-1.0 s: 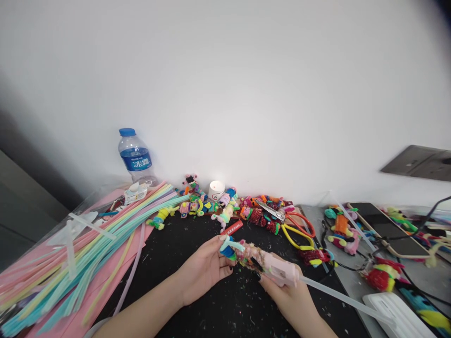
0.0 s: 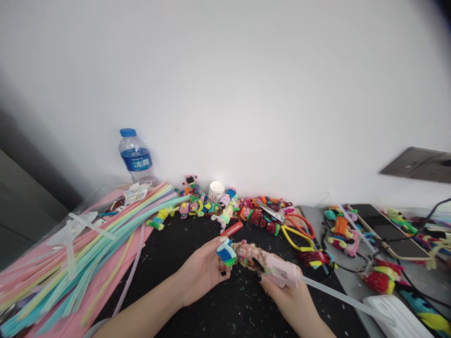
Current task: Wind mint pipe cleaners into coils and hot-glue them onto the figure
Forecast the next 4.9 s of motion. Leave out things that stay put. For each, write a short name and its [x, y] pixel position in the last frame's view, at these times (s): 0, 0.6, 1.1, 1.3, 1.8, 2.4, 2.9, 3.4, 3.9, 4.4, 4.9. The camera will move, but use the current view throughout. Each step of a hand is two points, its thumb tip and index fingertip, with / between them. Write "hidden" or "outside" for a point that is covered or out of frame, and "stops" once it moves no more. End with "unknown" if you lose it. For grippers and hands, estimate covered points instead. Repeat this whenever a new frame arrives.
blue-green pipe cleaner figure with mint coil: [226, 253] [224, 255] [222, 256] [222, 256] [225, 250] [238, 261] [241, 268] [244, 292] [246, 307] [241, 269] [240, 271]
pink hot glue gun: [273, 267] [274, 267] [273, 266] [273, 266] [266, 248] [252, 253] stops
left hand: [225, 238]/[228, 244] [225, 239]/[226, 245] [225, 240]/[227, 244] [225, 240]/[228, 244] [224, 236]/[226, 238] [242, 259]/[232, 246] [242, 260]/[237, 252] [247, 284]/[245, 270] [250, 310]/[249, 282] [243, 269]/[243, 258] [244, 269]/[240, 262]
right hand: [261, 272]/[258, 278] [261, 273]/[262, 284] [261, 272]/[260, 281] [261, 273]/[261, 280] [266, 258]/[263, 247] [261, 282]/[256, 262] [260, 270]/[268, 287] [256, 275]/[267, 288] [253, 285]/[262, 293] [260, 269]/[263, 284] [261, 271]/[261, 285]

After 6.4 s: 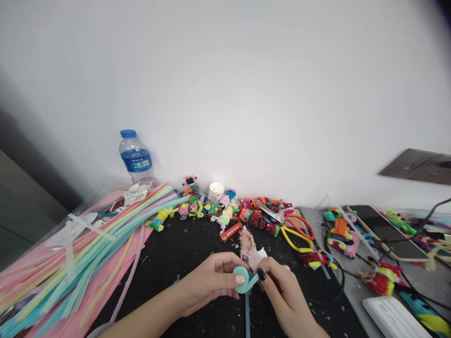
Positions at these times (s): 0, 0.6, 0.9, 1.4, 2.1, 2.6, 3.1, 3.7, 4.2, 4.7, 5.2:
blue-green pipe cleaner figure with mint coil: [242, 279] [243, 283] [243, 291] [243, 296] [244, 275] [243, 271] [244, 270] [244, 270] [240, 267] stops
left hand: [247, 281]/[249, 271] [246, 283]/[249, 261] [247, 293]/[251, 265] [247, 298]/[248, 272] [245, 274]/[242, 263] [244, 269]/[244, 262] [242, 266]/[245, 267] [245, 288]/[243, 269] [244, 282]/[242, 267] [242, 280]/[242, 267] [240, 280]/[242, 268]
right hand: [260, 272]/[262, 290] [257, 276]/[258, 292] [254, 280]/[258, 296] [250, 282]/[256, 300] [256, 271]/[260, 288] [257, 271]/[258, 287] [258, 270]/[260, 287] [258, 269]/[255, 281] [255, 276]/[251, 283] [255, 276]/[254, 290] [255, 288]/[250, 297]

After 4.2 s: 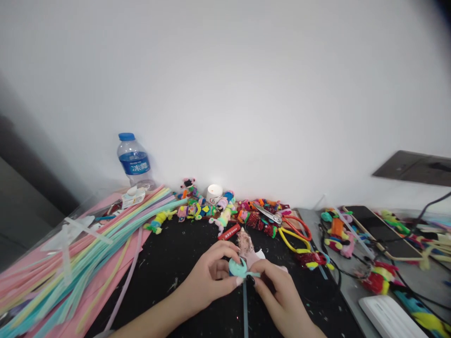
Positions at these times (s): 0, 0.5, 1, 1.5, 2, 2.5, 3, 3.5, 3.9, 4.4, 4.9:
blue-green pipe cleaner figure with mint coil: [238, 269] [237, 268] [236, 269] [227, 251] [224, 241] [227, 242] stops
pink hot glue gun: [249, 256] [249, 256] [249, 256] [250, 259] [253, 256] [266, 264] [265, 263] [269, 262] [268, 265] [266, 264] [269, 261]
left hand: [242, 283]/[240, 269] [240, 282]/[240, 268] [239, 281]/[240, 269] [231, 252]/[228, 244] [223, 241]/[222, 233] [224, 243]/[223, 235] stops
right hand: [253, 277]/[250, 284] [253, 277]/[252, 291] [253, 289]/[248, 298] [270, 270]/[262, 247] [266, 269]/[259, 249] [258, 271]/[261, 281] [258, 271]/[258, 277] [260, 267]/[256, 268] [260, 271]/[260, 279] [258, 270]/[259, 280] [259, 267]/[254, 267]

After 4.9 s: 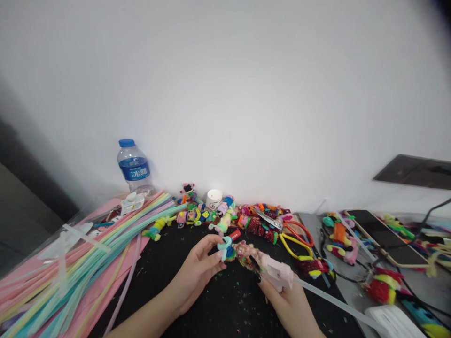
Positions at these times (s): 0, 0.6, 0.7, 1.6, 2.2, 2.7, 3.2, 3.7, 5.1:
blue-green pipe cleaner figure with mint coil: [228, 250] [228, 250] [228, 250] [228, 252] [228, 252] [227, 251] [228, 253] [229, 253] [234, 260]
pink hot glue gun: [270, 269] [270, 272] [270, 272] [273, 265] [273, 266] [272, 267] [273, 265] [275, 265] [249, 262]
left hand: [225, 252]/[223, 245] [225, 252]/[224, 245] [225, 253]/[224, 246] [225, 254]/[224, 246] [223, 253]/[224, 245] [224, 253]/[223, 245] [223, 255]/[223, 246] [223, 256]/[224, 247] [231, 272]/[236, 269]
right hand: [259, 275]/[255, 275] [256, 281]/[252, 265] [258, 279]/[254, 266] [261, 270]/[254, 256] [260, 271]/[253, 257] [260, 274]/[253, 257] [260, 270]/[254, 257] [262, 270]/[256, 259] [248, 301]/[250, 287]

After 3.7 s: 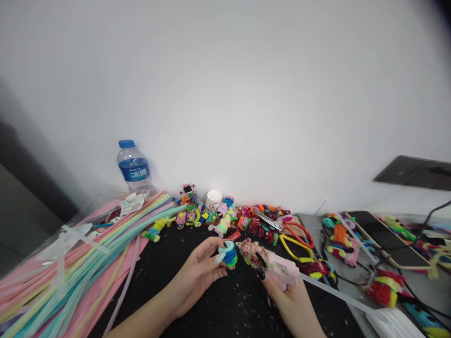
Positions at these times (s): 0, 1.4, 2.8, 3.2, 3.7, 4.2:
blue-green pipe cleaner figure with mint coil: [228, 254] [233, 261] [236, 264] [232, 261] [234, 264] [236, 265]
pink hot glue gun: [275, 267] [249, 264] stops
left hand: [223, 257]/[223, 248] [231, 273]/[236, 271] [237, 277]/[234, 274] [235, 274]/[232, 272] [234, 276]/[233, 274] [233, 275]/[236, 278]
right hand: [261, 272]/[256, 261] [248, 303]/[250, 289] [259, 289]/[249, 274] [262, 287]/[252, 276] [254, 295]/[240, 268] [256, 291]/[240, 270]

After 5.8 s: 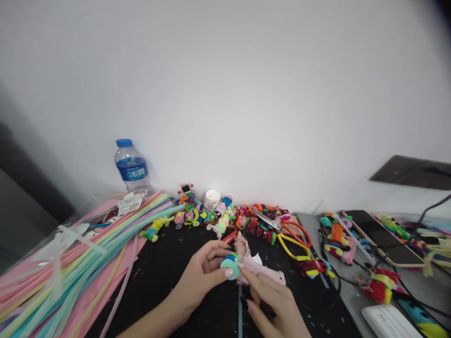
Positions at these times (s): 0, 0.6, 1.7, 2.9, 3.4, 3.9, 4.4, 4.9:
blue-green pipe cleaner figure with mint coil: [230, 267] [233, 276] [233, 281] [229, 269] stops
left hand: [232, 272]/[228, 249] [236, 286]/[232, 259] [238, 287]/[233, 269] [231, 267]/[224, 261] stops
right hand: [251, 299]/[236, 266] [254, 299]/[236, 274] [251, 300]/[237, 278] [255, 300]/[241, 273] [253, 303]/[239, 273] [251, 306]/[236, 272] [249, 308]/[234, 271] [249, 300]/[239, 271]

